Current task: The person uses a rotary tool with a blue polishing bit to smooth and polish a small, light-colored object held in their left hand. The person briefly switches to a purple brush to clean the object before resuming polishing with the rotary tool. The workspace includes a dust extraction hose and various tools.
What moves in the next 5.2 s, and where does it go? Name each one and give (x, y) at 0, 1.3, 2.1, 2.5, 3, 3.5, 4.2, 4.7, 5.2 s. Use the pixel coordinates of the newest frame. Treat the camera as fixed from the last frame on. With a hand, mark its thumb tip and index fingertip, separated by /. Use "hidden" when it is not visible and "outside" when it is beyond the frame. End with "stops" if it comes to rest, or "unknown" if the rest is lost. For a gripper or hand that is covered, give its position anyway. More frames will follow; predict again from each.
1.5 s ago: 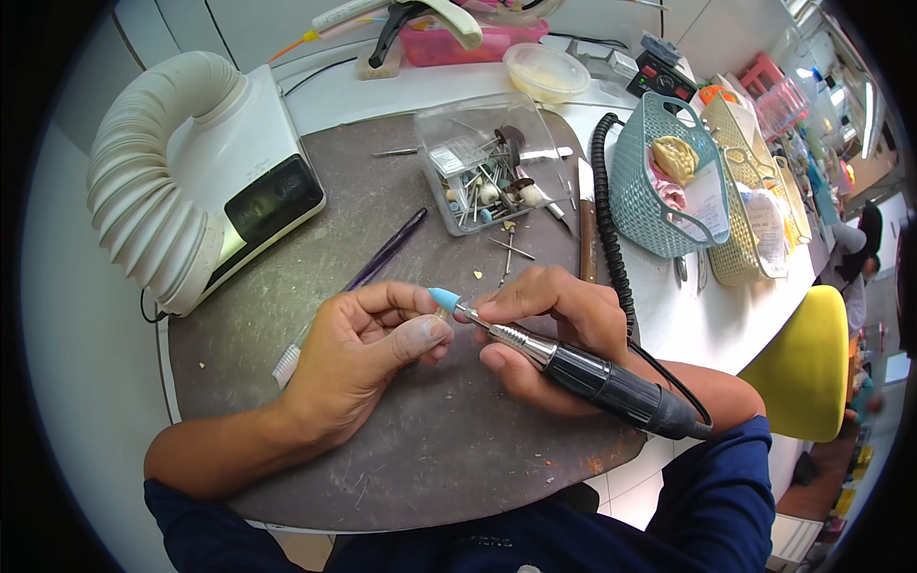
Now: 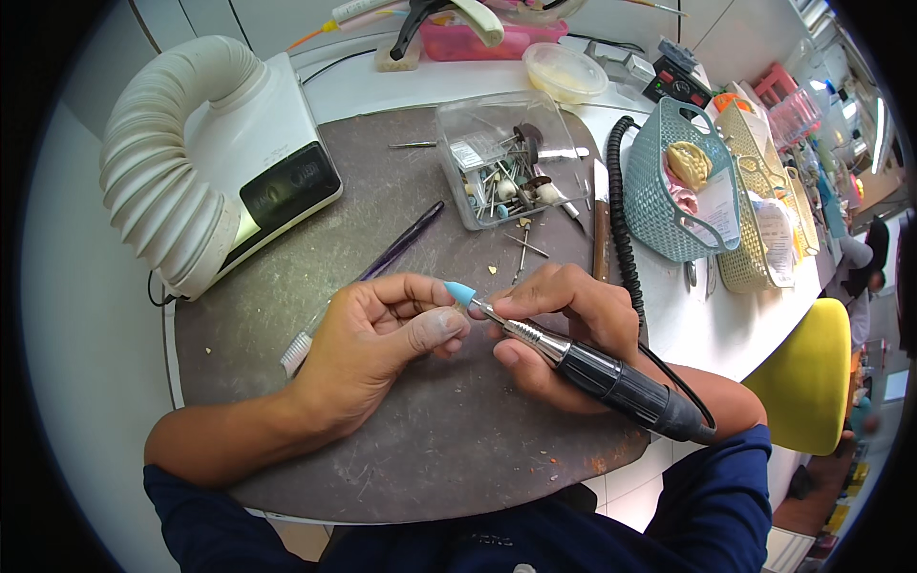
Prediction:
black rotary tool with blue polishing bit: (589, 367) (582, 382) (599, 359) (585, 354) (581, 356) (585, 357) (581, 341) (574, 343) (574, 343)
small ivory dental crown: (460, 307) hidden (461, 301) (477, 334) (478, 335) (458, 314) (482, 298) (479, 284) (482, 287)
left hand: (457, 317)/(458, 302) (445, 300)/(459, 296) (451, 309)/(458, 296) (466, 341)/(472, 327) (466, 340)/(485, 323) (453, 327)/(470, 298) (485, 312)/(495, 292) (477, 296)/(486, 274) (479, 298)/(483, 267)
right hand: (501, 353)/(504, 310) (502, 353)/(508, 310) (511, 334)/(520, 291) (496, 334)/(503, 292) (490, 343)/(497, 292) (493, 343)/(499, 288) (559, 363)/(584, 339) (414, 244)/(411, 221) (386, 260)/(377, 247)

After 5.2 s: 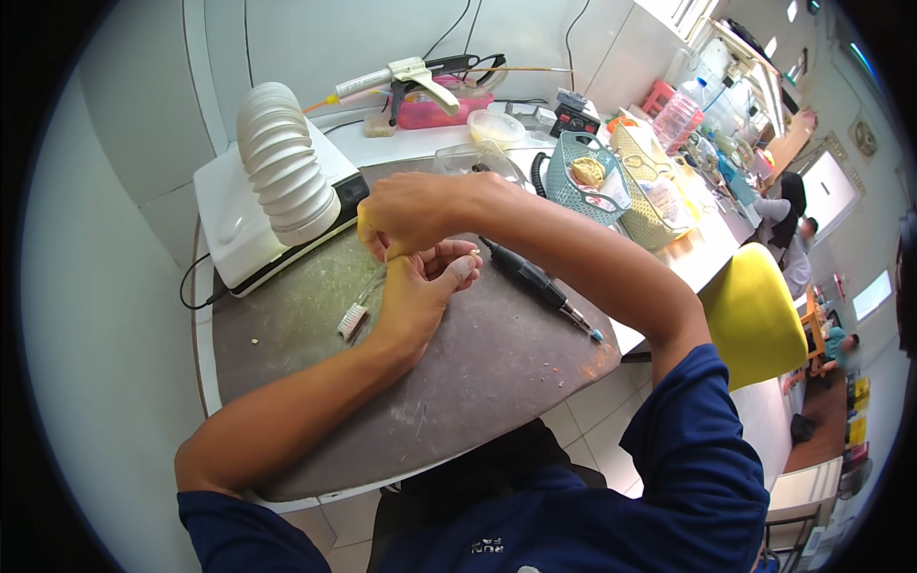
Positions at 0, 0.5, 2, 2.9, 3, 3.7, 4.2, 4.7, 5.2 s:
small ivory dental crown: (476, 255) (486, 268) hidden (449, 245) stops
purple and clear toothbrush: (377, 279) (359, 247) (523, 253) (526, 221) (526, 224) (528, 235) (510, 246) (501, 247) (517, 221)
left hand: (477, 258)/(473, 245) (487, 268)/(487, 269) (453, 259)/(451, 254) (445, 246)/(450, 244) (445, 246)/(450, 244) (444, 250)/(444, 246) (451, 252)/(448, 250) (453, 254)/(450, 247) (454, 251)/(451, 242)
right hand: (403, 257)/(393, 251) (397, 239)/(392, 228) (551, 243)/(531, 228) (552, 224)/(540, 205) (552, 228)/(539, 209) (553, 237)/(534, 219) (539, 246)/(520, 228) (531, 249)/(517, 227) (537, 229)/(530, 208)

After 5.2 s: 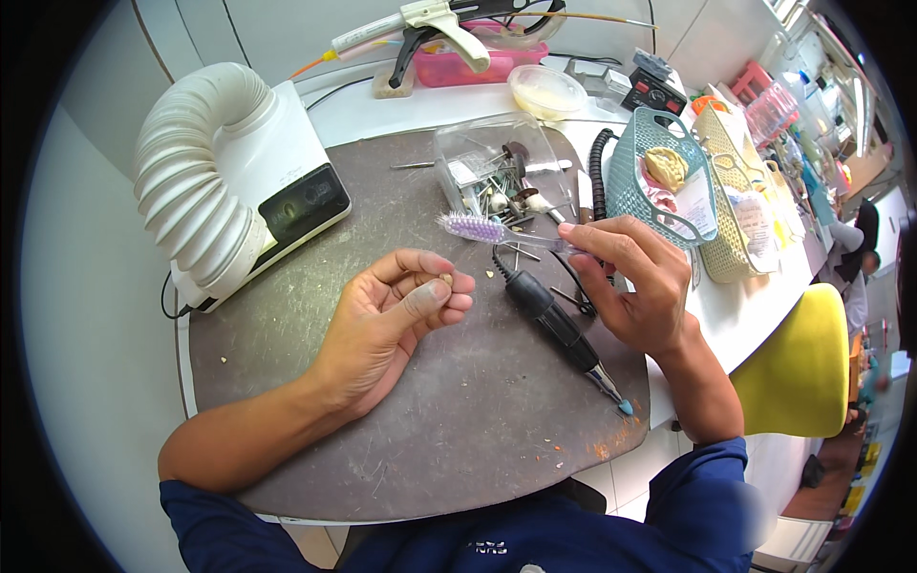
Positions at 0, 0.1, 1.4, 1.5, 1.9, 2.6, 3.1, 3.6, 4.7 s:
black rotary tool with blue polishing bit: (567, 337) (567, 337) (567, 337) (567, 337) (567, 337) (567, 337) (567, 337) (586, 321) (579, 347)
small ivory dental crown: (446, 279) (445, 279) (442, 271) (447, 275) (447, 274) hidden hidden hidden (456, 310)
purple and clear toothbrush: (547, 244) (547, 245) (535, 252) (568, 220) (574, 225) (483, 208) (379, 294) stops
left hand: (444, 285)/(446, 266) (445, 285)/(445, 270) (437, 278)/(439, 269) (441, 279)/(446, 266) (442, 278)/(456, 268) (497, 399)/(505, 387) (496, 420)/(507, 414) (459, 271)/(466, 266) (454, 322)/(456, 295)
right hand: (577, 256)/(569, 230) (575, 262)/(567, 234) (581, 257)/(561, 235) (592, 244)/(575, 217) (601, 242)/(585, 220) (518, 235)/(517, 214) (562, 244)/(590, 248) (594, 343)/(616, 376) (511, 353)/(522, 300)

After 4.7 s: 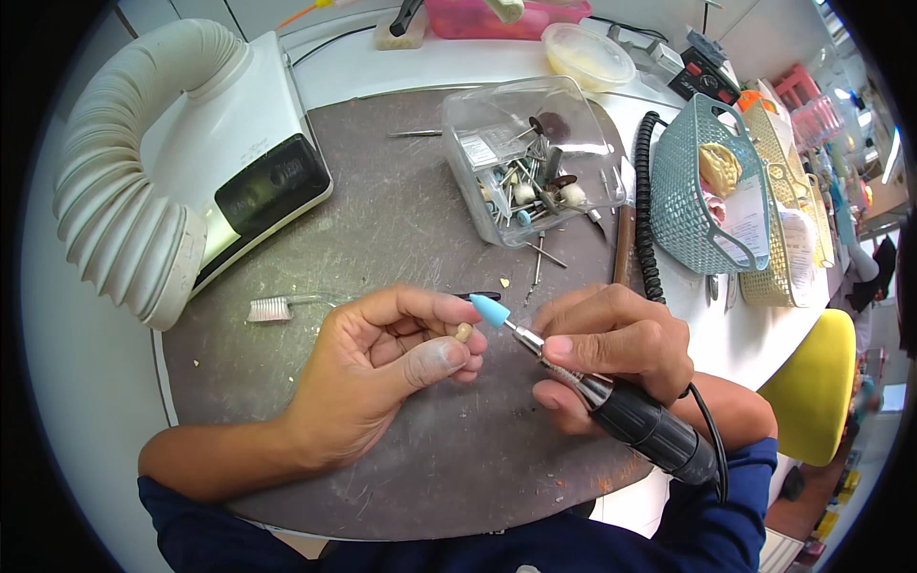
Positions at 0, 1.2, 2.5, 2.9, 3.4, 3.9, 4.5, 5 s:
black rotary tool with blue polishing bit: (613, 403) (599, 421) (602, 411) (620, 404) (602, 383) (598, 389) (610, 377) (628, 419)
small ivory dental crown: (463, 332) hidden (468, 324) (467, 323) (491, 360) (495, 368) (490, 360) (480, 342)
left hand: (459, 350)/(465, 310) (467, 348)/(477, 314) (464, 345)/(465, 307) (467, 346)/(468, 306) (491, 382)/(491, 351) (482, 379)/(481, 356) (483, 373)/(491, 348) (470, 349)/(473, 326)
right hand: (527, 390)/(552, 340) (520, 394)/(551, 355) (525, 385)/(550, 347) (533, 385)/(565, 338) (508, 358)/(519, 325) (505, 385)/(513, 331) (515, 399)/(521, 307) (546, 391)/(568, 354)

